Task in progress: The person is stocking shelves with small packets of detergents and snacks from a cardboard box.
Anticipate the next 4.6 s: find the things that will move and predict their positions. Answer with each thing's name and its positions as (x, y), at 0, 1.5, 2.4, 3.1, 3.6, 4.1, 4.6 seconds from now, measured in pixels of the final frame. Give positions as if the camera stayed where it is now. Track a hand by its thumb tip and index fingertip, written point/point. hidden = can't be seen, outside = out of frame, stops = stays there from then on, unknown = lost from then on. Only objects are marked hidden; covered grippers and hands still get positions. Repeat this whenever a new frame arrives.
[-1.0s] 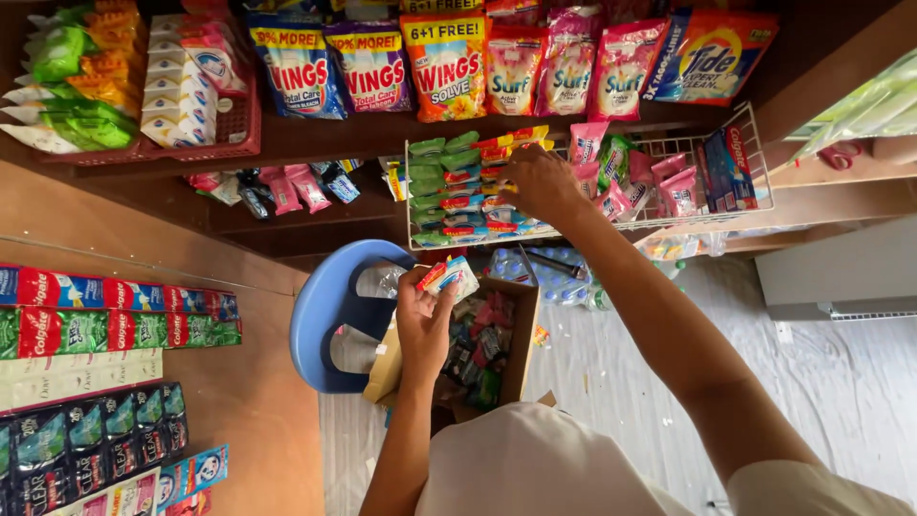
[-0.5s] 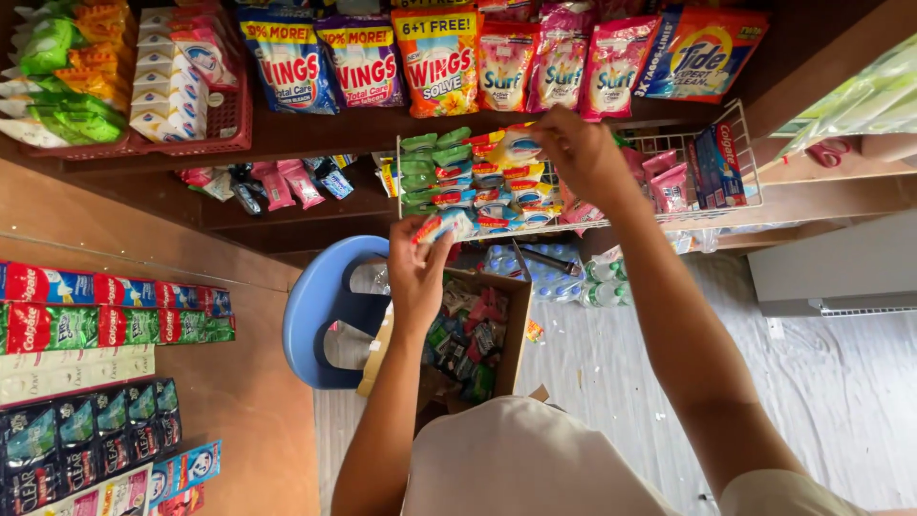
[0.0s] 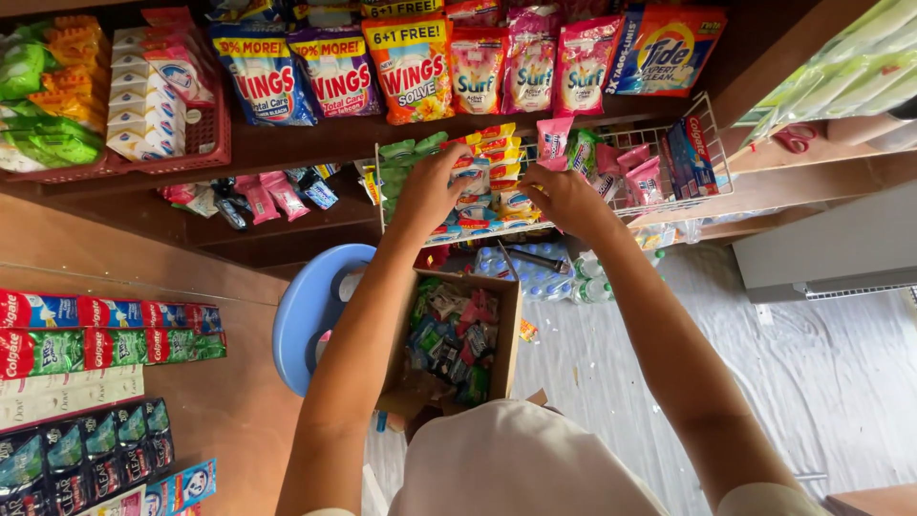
yellow packet with red edge: (516, 204) (506, 192) (517, 188) (512, 126) (506, 132) (500, 138) (500, 138)
left hand: (473, 178)/(467, 148) (508, 208)/(504, 209) (509, 187)/(503, 181) (499, 176)/(498, 146) (493, 147)/(491, 124) (489, 140)/(489, 124) (510, 209)/(503, 144)
right hand: (523, 188)/(528, 184) (516, 195)/(526, 187) (523, 197)/(524, 183) (521, 110)/(522, 108) (499, 140)/(497, 131) (517, 202)/(519, 160) (515, 195)/(514, 178)

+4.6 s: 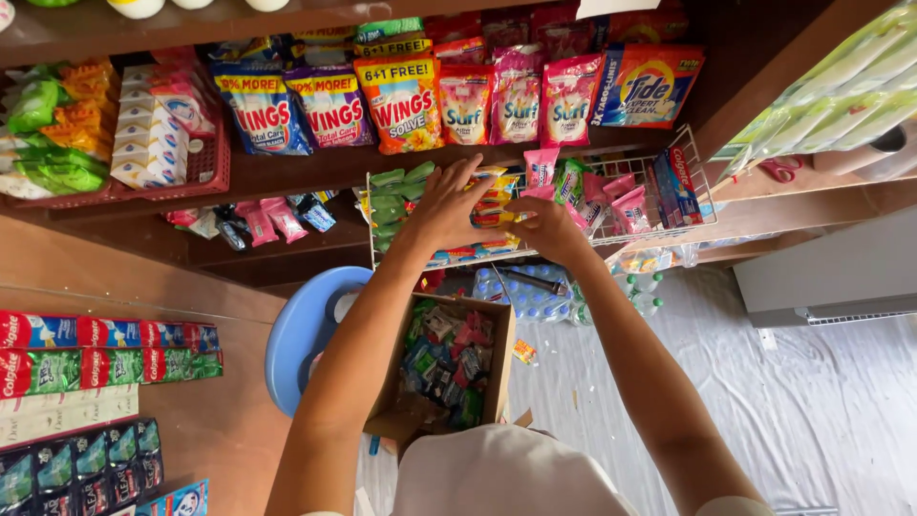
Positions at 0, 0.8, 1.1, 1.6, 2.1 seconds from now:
left hand: (502, 240)/(494, 178) (487, 234)/(484, 225) (481, 234)/(478, 224) (462, 248)/(457, 242) (464, 249)/(459, 246)
right hand: (507, 227)/(506, 210) (514, 234)/(512, 223) (516, 237)/(514, 225) (507, 243)/(516, 229) (505, 247)/(513, 227)

